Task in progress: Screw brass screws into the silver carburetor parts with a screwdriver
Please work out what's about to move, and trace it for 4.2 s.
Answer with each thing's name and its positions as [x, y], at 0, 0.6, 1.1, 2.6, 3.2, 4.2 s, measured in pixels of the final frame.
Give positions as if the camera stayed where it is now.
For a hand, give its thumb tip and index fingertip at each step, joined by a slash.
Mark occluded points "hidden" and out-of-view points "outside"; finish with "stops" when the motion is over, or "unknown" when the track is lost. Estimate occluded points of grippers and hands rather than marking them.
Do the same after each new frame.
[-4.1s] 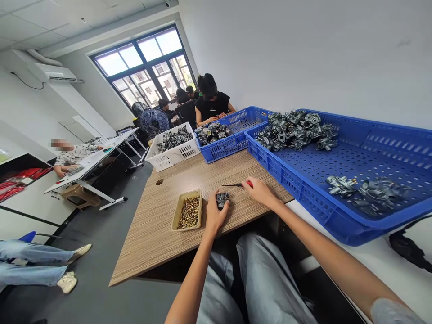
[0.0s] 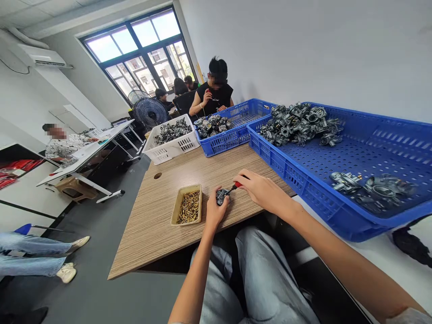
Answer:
right hand: [245, 185]/[236, 186] [250, 184]/[242, 185] [238, 189]/[240, 187] [241, 190]/[245, 186] stops

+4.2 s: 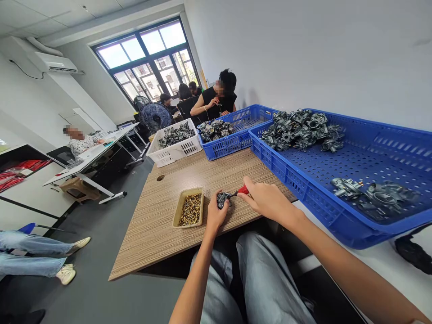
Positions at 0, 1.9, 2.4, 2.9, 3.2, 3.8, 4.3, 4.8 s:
red-handled screwdriver: [238, 193] hidden [300, 306] [286, 306] [265, 211] [241, 186] stops

